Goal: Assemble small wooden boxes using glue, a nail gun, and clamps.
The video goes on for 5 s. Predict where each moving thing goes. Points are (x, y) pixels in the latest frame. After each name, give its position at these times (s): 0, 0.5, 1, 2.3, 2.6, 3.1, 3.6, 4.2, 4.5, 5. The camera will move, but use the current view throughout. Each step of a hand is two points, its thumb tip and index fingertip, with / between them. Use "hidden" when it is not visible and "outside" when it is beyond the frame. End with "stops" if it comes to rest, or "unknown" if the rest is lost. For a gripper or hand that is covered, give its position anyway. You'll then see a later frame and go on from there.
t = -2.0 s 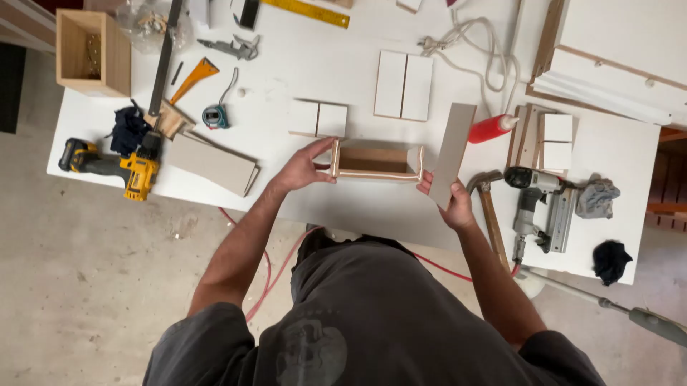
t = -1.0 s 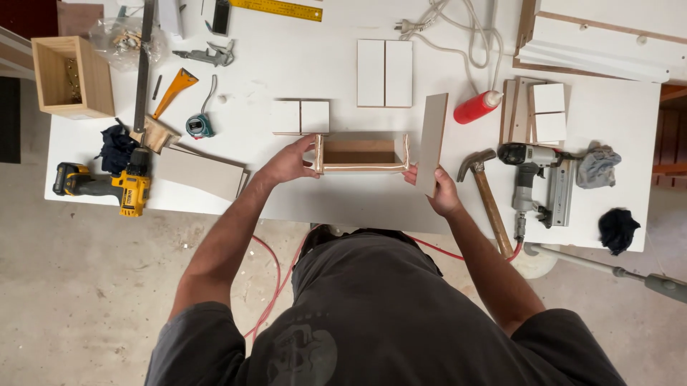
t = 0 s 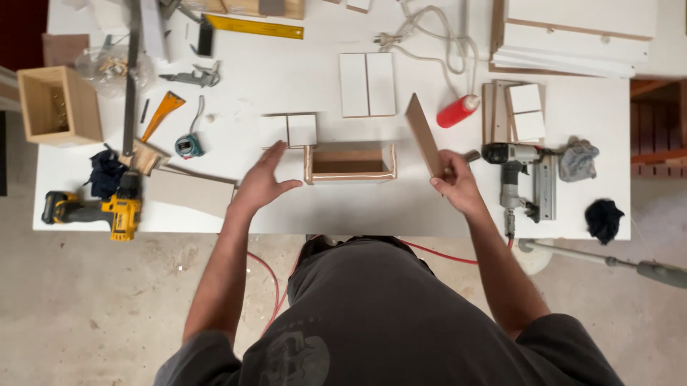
thin brown hardboard panel: (425, 137) (344, 206) (283, 184) (356, 165) (355, 162) (353, 162) stops
left hand: (299, 185)/(284, 142) (333, 239)/(335, 188) (288, 196)/(289, 175) (342, 194)/(346, 148) (343, 192)/(346, 148) (344, 188)/(348, 147) (344, 187)/(348, 147) (344, 187)/(350, 146) (349, 187)/(358, 149) (382, 188)/(385, 145)
right hand: (430, 183)/(439, 154) (366, 234)/(374, 178) (395, 197)/(391, 178) (396, 192)/(400, 143) (394, 188)/(394, 142) stops

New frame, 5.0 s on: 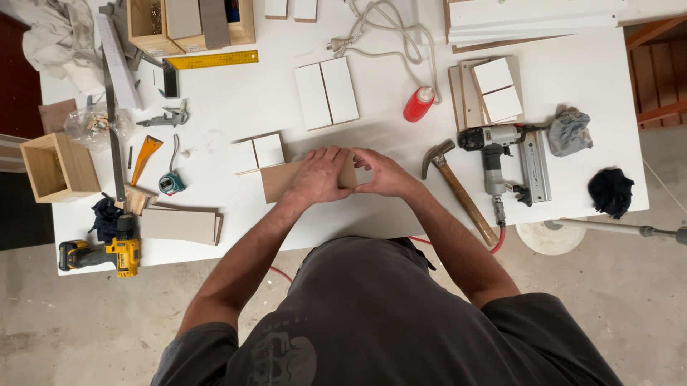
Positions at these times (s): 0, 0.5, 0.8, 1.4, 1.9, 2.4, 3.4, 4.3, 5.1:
right hand: (355, 194)/(349, 151) (352, 184)/(355, 164) (354, 178)/(356, 178) (355, 179)/(355, 180) (355, 179)/(356, 180) (354, 180)/(355, 181) (354, 178)/(357, 169) (354, 178)/(356, 173) (357, 180)/(358, 174)

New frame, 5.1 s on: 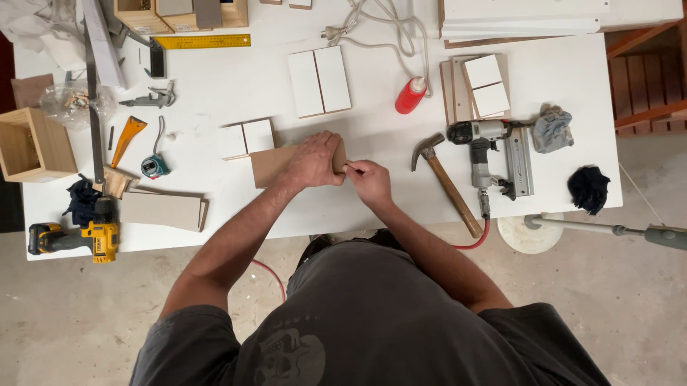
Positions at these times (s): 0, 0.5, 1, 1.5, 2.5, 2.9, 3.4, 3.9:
pneumatic nail gun: (488, 154) (488, 154) (488, 154) (488, 154) (496, 157) (406, 141) (370, 129) (366, 126)
right hand: (347, 167)/(348, 162) (347, 170)/(348, 164) (347, 170)/(347, 165) (344, 169)/(344, 145) (482, 178)/(491, 175) (400, 160)/(442, 166) (368, 147)/(398, 140) (366, 141)/(394, 136)

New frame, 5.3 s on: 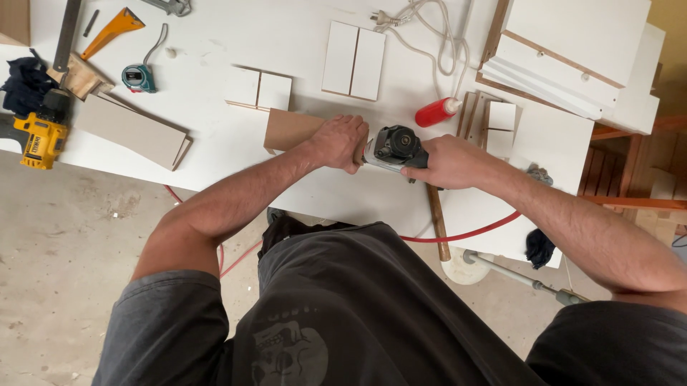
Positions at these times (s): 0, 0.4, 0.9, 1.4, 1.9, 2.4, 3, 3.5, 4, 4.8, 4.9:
pneumatic nail gun: (401, 152) (399, 150) (398, 151) (413, 138) (402, 137) (398, 141) (474, 206) (470, 203) (467, 199) stops
left hand: (354, 169)/(362, 133) (354, 168)/(361, 135) (355, 170)/(361, 136) (354, 168)/(363, 134) (352, 168)/(363, 132) (352, 167)/(363, 130) (348, 169)/(357, 129) (362, 162)/(369, 150) (317, 222)/(314, 220) (262, 163)/(268, 103) (261, 160)/(270, 104)
right hand: (400, 171)/(432, 174) (400, 166)/(431, 169) (400, 172)/(427, 172) (405, 156)/(437, 161) (398, 153)/(427, 156) (397, 159)/(421, 161) (459, 220)/(475, 212) (451, 210)/(469, 204) (447, 208)/(465, 201) (292, 163)/(293, 114) (289, 164)/(286, 112)

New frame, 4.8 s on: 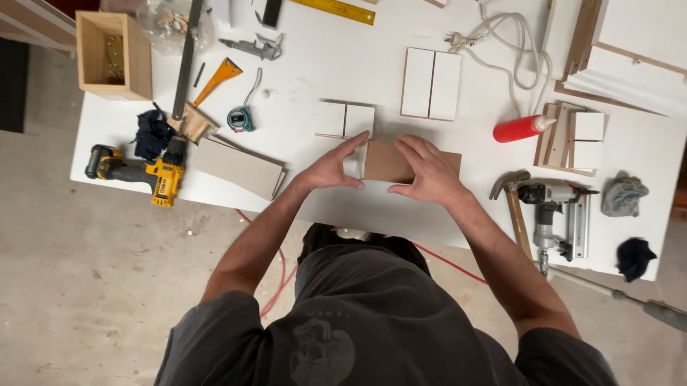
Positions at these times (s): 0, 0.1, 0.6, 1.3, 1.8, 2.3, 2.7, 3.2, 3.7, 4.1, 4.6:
left hand: (363, 190)/(369, 134) (363, 187)/(370, 135) (361, 185)/(368, 138) (368, 181)/(371, 135) (370, 182)/(377, 140) (369, 184)/(378, 141) (377, 182)/(390, 143) (374, 187)/(385, 143) (379, 190)/(384, 135) (410, 223)/(412, 185) (401, 305)/(401, 299)
right hand: (393, 189)/(397, 144) (390, 190)/(389, 142) (391, 186)/(406, 137) (446, 193)/(453, 150) (446, 193)/(453, 154) (446, 191)/(452, 154) (446, 194)/(458, 148) (428, 193)/(449, 178) (443, 193)/(438, 195) (431, 219)/(418, 175) (453, 305)/(380, 248)

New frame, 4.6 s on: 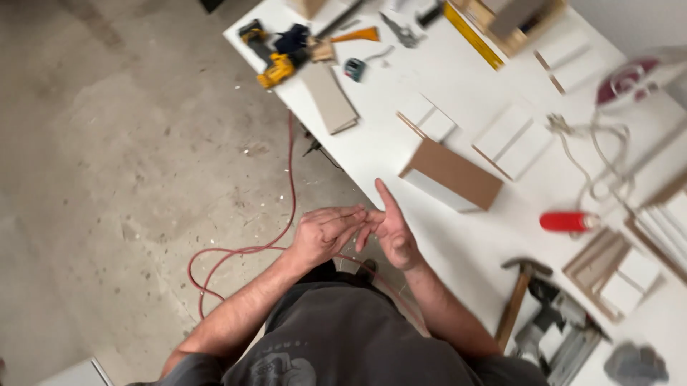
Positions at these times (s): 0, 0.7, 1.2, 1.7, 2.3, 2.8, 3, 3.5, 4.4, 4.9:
left hand: (363, 225)/(367, 219) (41, 239)/(39, 234) outside outside outside outside outside outside outside outside
right hand: (404, 247)/(379, 182) (85, 208)/(82, 208) outside outside outside outside outside outside outside outside

